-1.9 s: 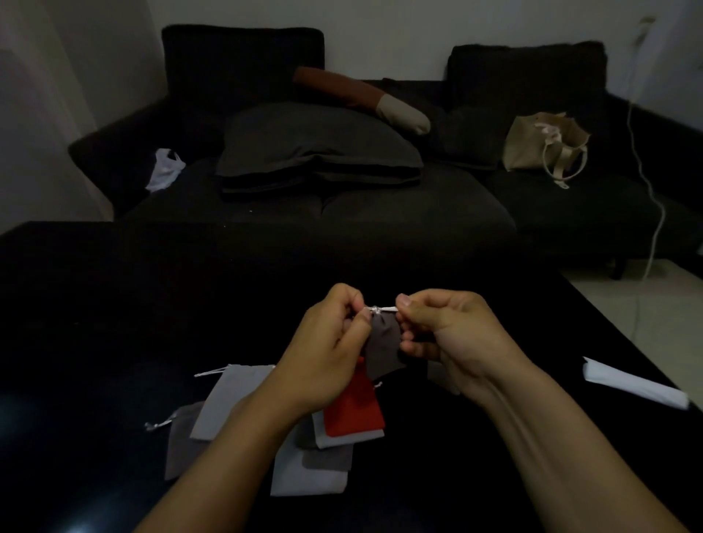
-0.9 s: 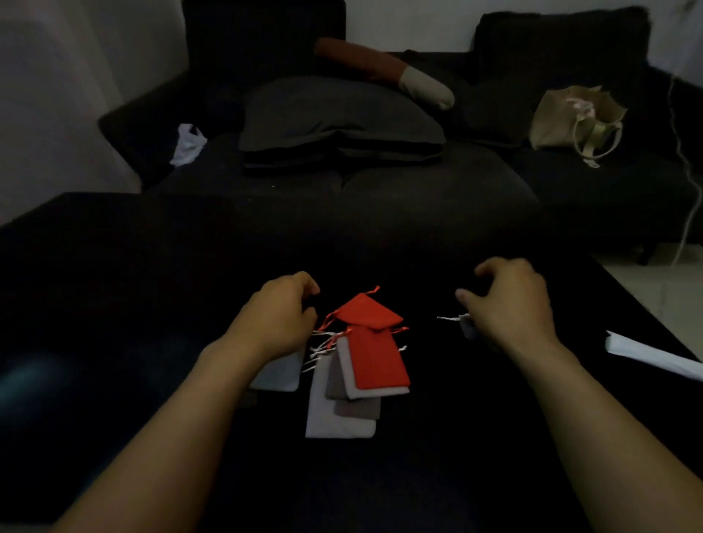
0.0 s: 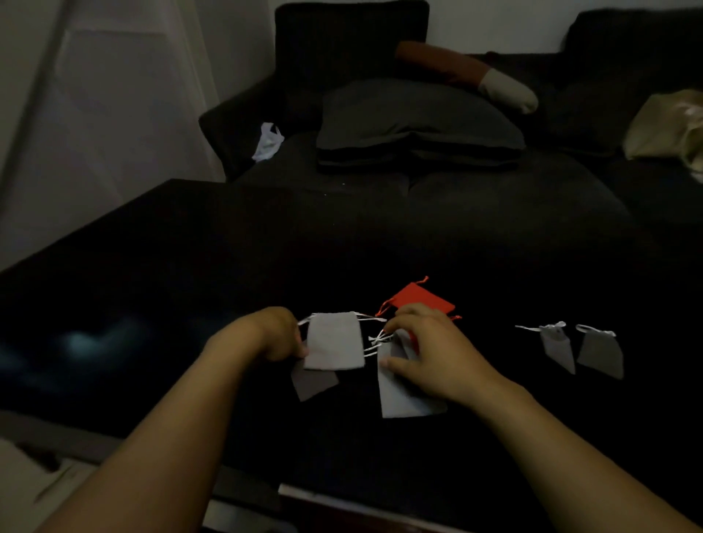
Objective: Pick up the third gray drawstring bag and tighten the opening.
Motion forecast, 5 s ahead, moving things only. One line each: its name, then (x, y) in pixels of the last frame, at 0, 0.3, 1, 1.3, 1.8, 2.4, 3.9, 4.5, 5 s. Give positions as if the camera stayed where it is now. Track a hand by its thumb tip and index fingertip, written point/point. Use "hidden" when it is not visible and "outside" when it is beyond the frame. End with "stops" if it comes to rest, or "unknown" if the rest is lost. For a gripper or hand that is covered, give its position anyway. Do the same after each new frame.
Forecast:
small dark gray drawstring bag: (312, 377) (309, 336) (519, 306) (512, 286) (531, 234) (512, 258) (522, 307) (527, 309) (506, 303)
light gray drawstring bag: (334, 341) (305, 305) (311, 320) stops
left hand: (305, 353)/(296, 352) (294, 318)/(290, 307) (471, 288)/(479, 288) (451, 258)/(454, 276) (451, 210)/(461, 227) (492, 237)/(492, 212) (508, 257)/(525, 271) (508, 268)/(515, 261) (499, 267)/(506, 250)
right hand: (380, 360)/(381, 330) (389, 338)/(393, 315) (538, 273)/(535, 298) (546, 263)/(541, 288) (594, 212)/(592, 242) (546, 235)/(524, 243) (513, 266)/(515, 255) (510, 283)/(505, 271) (505, 277)/(514, 263)

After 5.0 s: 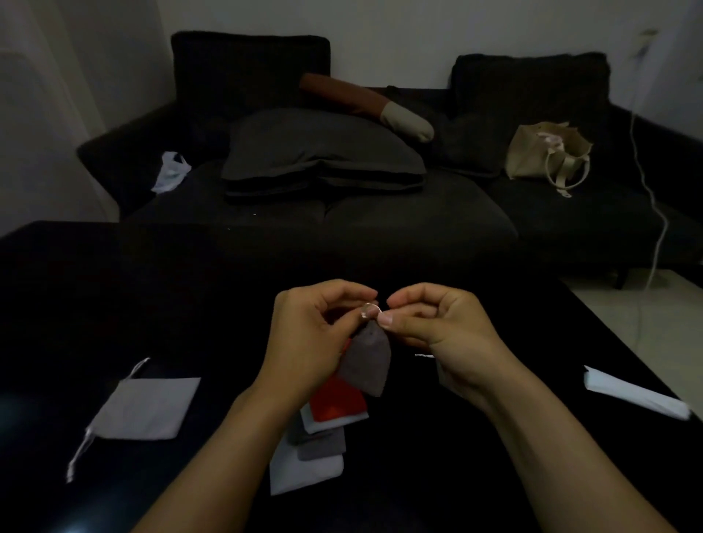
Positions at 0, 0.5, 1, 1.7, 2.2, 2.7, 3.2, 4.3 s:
small dark gray drawstring bag: (366, 358) (370, 348) (394, 314) (383, 333) (384, 356) (364, 361) (364, 354) (363, 364)
left hand: (373, 310)/(377, 292) (376, 296)/(378, 281) (341, 266)/(354, 264) (363, 287)/(362, 273) (376, 336)/(383, 316) (380, 318)/(383, 340) (369, 306)/(381, 318) (376, 318)/(384, 323)
right hand: (379, 320)/(385, 305) (387, 303)/(373, 305) (417, 263)/(390, 271) (389, 282)/(398, 287) (387, 335)/(389, 343) (382, 338)/(389, 351) (391, 320)/(387, 303) (387, 320)/(374, 312)

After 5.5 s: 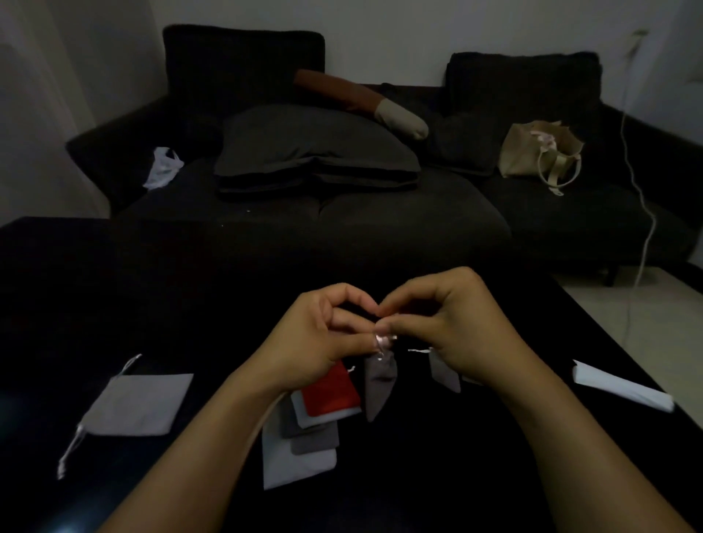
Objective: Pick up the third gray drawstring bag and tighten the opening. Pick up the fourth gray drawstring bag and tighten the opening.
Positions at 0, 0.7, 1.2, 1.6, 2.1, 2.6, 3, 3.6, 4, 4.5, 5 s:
small dark gray drawstring bag: (379, 382) (389, 347) (389, 347) (390, 352) (399, 355) (394, 360) (382, 338) (384, 314) (447, 344) (399, 377) (399, 377)
left hand: (381, 344)/(378, 313) (380, 305)/(390, 300) (376, 300)/(385, 291) (375, 306)/(385, 297) (378, 309)/(389, 297) (388, 318)/(394, 299) (377, 285)/(386, 283) (366, 291)/(374, 286) (376, 332)/(375, 323) (305, 335)/(302, 324) (122, 436)/(82, 400)
right hand: (379, 328)/(376, 313) (396, 312)/(388, 307) (387, 296)/(371, 309) (375, 313)/(376, 317) (391, 308)/(378, 321) (385, 307)/(387, 318) (388, 283)/(377, 289) (403, 280)/(390, 294) (427, 338)/(439, 346) (308, 350)/(312, 337) (219, 450)/(210, 401)

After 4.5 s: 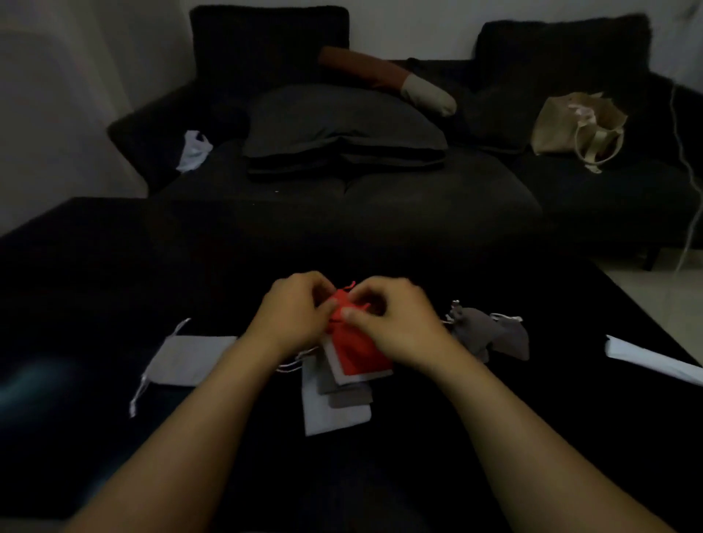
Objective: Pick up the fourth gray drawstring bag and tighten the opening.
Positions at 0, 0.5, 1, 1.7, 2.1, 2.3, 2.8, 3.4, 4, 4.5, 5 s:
light gray drawstring bag: (187, 360) (184, 365) (230, 301) (242, 343) (224, 338) stops
small dark gray drawstring bag: (325, 378) hidden hidden hidden (281, 293) (321, 259) (412, 296) (410, 277) (399, 263) (417, 257) (408, 287)
left hand: (338, 302)/(335, 292) (175, 387)/(139, 356) (227, 285)/(219, 289) (265, 321)/(257, 312) (244, 251)/(245, 290) (310, 242)/(317, 268) (410, 292)/(412, 285) (391, 249)/(404, 242) (342, 219)/(368, 224) (381, 228)/(395, 241) (365, 222)/(381, 246)
right hand: (342, 314)/(345, 303) (262, 402)/(252, 360) (276, 360)/(269, 324) (283, 374)/(288, 363) (310, 287)/(304, 286) (345, 262)/(336, 256) (424, 266)/(419, 268) (434, 254)/(430, 254) (448, 240)/(442, 228) (473, 213)/(481, 239) (444, 222)/(445, 250)

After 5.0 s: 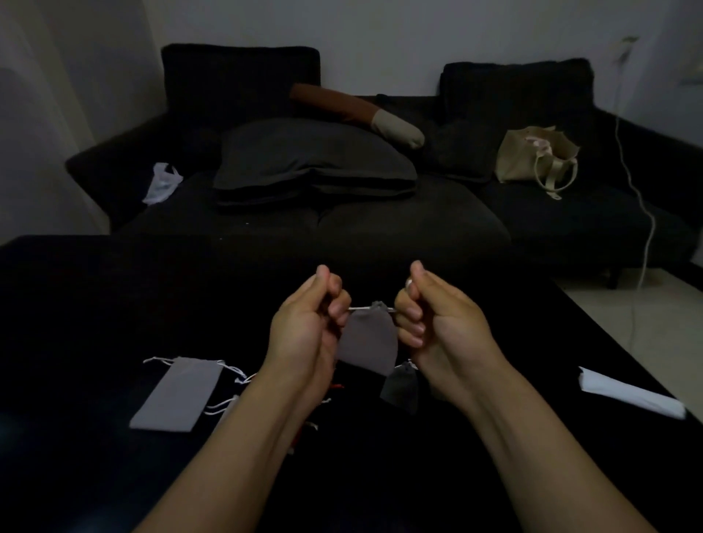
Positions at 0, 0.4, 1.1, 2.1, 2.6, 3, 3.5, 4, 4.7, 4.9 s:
small dark gray drawstring bag: (369, 340) (377, 326) (356, 325) (377, 381) (368, 343) (383, 369) (375, 363) (380, 370) (386, 379) (380, 373)
left hand: (327, 264)/(342, 292) (372, 289)/(394, 292) (347, 277)/(364, 277) (388, 321)/(392, 345) (378, 301)/(383, 312) (371, 305)/(376, 306) (366, 299)/(374, 299) (375, 311)/(381, 314) stops
right hand: (408, 263)/(410, 294) (428, 253)/(416, 284) (385, 296)/(369, 294) (386, 305)/(374, 309) (378, 323)/(380, 318) (373, 324)/(370, 318) (372, 322)/(381, 311) (371, 340)/(369, 323) (371, 331)/(371, 333) (376, 328)/(371, 325)

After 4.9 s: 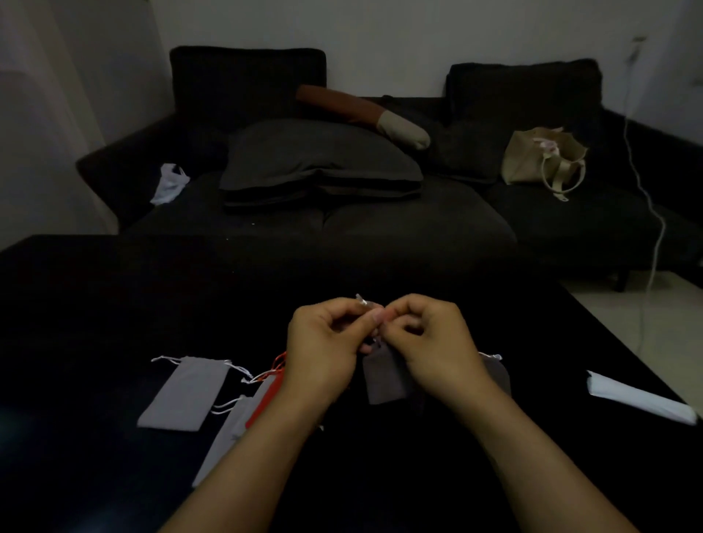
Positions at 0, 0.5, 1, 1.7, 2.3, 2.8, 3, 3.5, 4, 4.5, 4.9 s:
small dark gray drawstring bag: (387, 375) (376, 349) (380, 338) (385, 271) (382, 329) (389, 350) (370, 359) (369, 346) (364, 348) (358, 370) (361, 385)
left hand: (378, 314)/(384, 312) (375, 309)/(378, 298) (353, 286)/(373, 285) (351, 284)/(367, 286) (371, 321)/(378, 310) (373, 327)/(374, 336) (373, 307)/(386, 325) (367, 300)/(386, 305) (368, 299)/(381, 304) (380, 318)/(384, 330) (380, 334)/(392, 336)
right hand: (383, 329)/(378, 326) (379, 310)/(373, 293) (395, 293)/(391, 283) (419, 280)/(409, 275) (389, 311)/(393, 337) (392, 307)/(398, 335) (381, 314)/(396, 343) (385, 317)/(384, 331) (390, 315)/(383, 316) (380, 330)/(378, 315) (384, 335)/(386, 335)

